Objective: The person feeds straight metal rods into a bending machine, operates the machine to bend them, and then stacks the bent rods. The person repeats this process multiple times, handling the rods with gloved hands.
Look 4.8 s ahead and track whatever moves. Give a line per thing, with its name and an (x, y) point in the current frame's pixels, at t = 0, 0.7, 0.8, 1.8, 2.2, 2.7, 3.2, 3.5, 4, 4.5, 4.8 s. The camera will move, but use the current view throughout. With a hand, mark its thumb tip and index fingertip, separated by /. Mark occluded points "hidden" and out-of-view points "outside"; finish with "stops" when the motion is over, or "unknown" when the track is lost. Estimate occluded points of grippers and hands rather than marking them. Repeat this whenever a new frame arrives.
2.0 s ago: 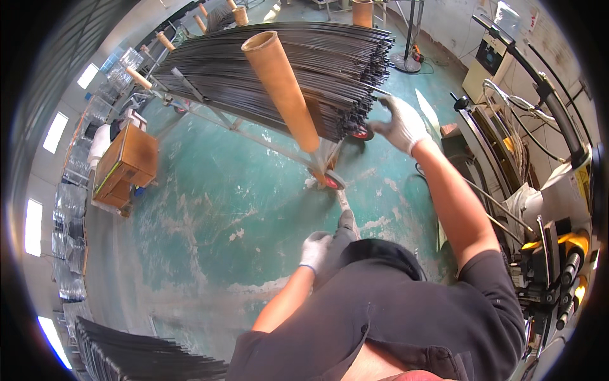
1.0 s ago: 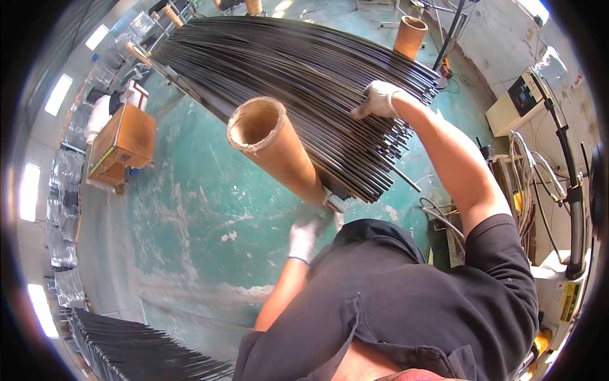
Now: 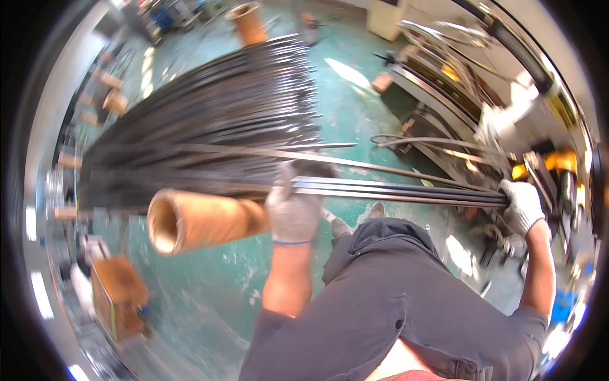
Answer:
bunch of dark metal rods: (266, 184) (478, 239) (502, 235) (543, 192) (547, 192) (543, 186) (546, 184) (542, 185) (562, 179) (548, 156) (542, 127)
left hand: (294, 170)/(314, 158) (428, 182)/(428, 175) (476, 184)/(475, 181) (489, 105)/(490, 104) (493, 105)/(493, 110) (513, 121)/(514, 126) (496, 107)/(497, 110) (508, 123)/(508, 126) (504, 116)/(503, 117) (487, 101)/(492, 104) (409, 47)/(417, 49)
right hand: (500, 202)/(504, 195) (548, 263)/(550, 261) (538, 260)/(541, 250) (552, 224)/(552, 221) (558, 215)/(557, 213) (549, 209)/(548, 208) (553, 211)/(550, 207) (556, 221)/(552, 216) (528, 238)/(522, 238) (502, 236)/(499, 237) (488, 248)/(482, 251)

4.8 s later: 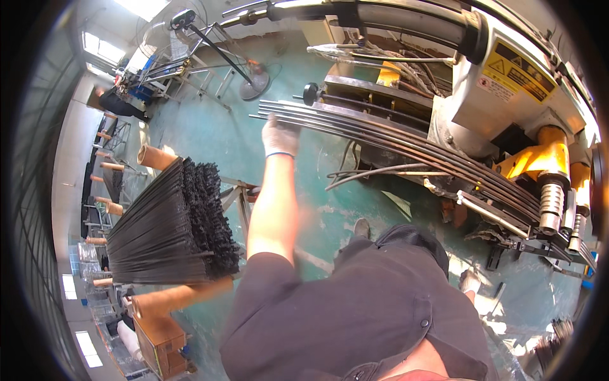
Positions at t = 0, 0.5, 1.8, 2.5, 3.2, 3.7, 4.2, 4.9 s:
bunch of dark metal rods: (447, 158) (404, 149) (520, 194) (520, 194) (544, 211) (553, 222) (555, 231) (559, 224)
left hand: (269, 113)/(282, 106) (248, 116)/(257, 113) (380, 205)/(381, 198) (400, 185)/(409, 184) (392, 135)/(411, 128) (474, 26)/(458, 24) unknown
right hand: (469, 267)/(462, 271) (447, 262)/(442, 270) (474, 253)/(473, 253) (480, 266)/(478, 268) (556, 231)/(551, 220) (551, 212)/(548, 208) (556, 206)/(555, 201) (559, 208)/(556, 201)

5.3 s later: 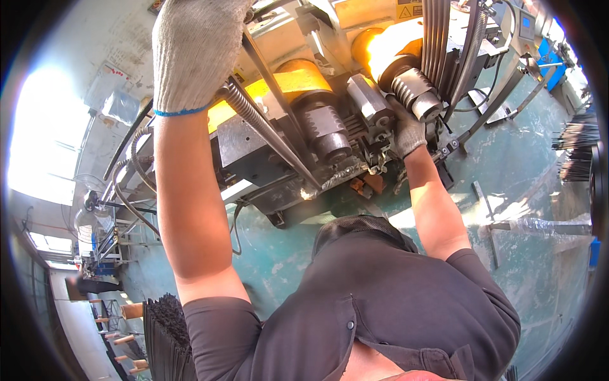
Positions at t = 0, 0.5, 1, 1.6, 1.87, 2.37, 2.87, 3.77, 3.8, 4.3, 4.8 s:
bunch of dark metal rods: (356, 129) (358, 128) (358, 133) (359, 130) (358, 132) (362, 134) (384, 221) outside outside hidden hidden
left hand: outside outside outside outside outside/(224, 3) outside/(205, 6) (200, 359)/(186, 344) outside outside unknown
right hand: (388, 101)/(387, 96) (389, 99)/(392, 95) (390, 107)/(389, 102) (391, 116)/(387, 107) (390, 117)/(384, 107) (384, 120)/(378, 109) (399, 139)/(398, 130) outside outside unknown

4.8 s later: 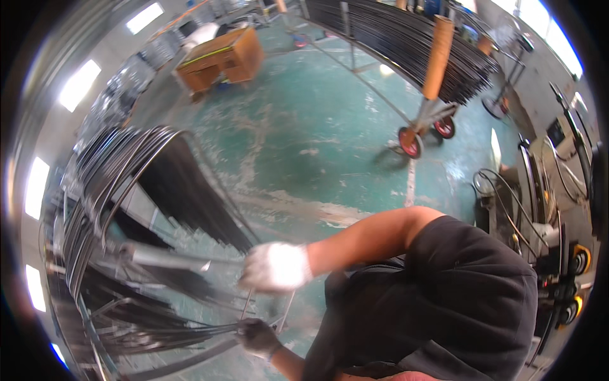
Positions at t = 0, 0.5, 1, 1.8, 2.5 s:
bunch of dark metal rods: hidden hidden hidden (433, 34) (450, 47)
left hand: (243, 325)/(245, 319) (342, 178)/(346, 182) (416, 123)/(414, 124) (434, 87)/(433, 89) (468, 75)/(470, 80)
right hand: (263, 285)/(250, 279) (448, 105)/(452, 96) (464, 67)/(476, 61) (464, 65)/(466, 66) (510, 100)/(513, 99)

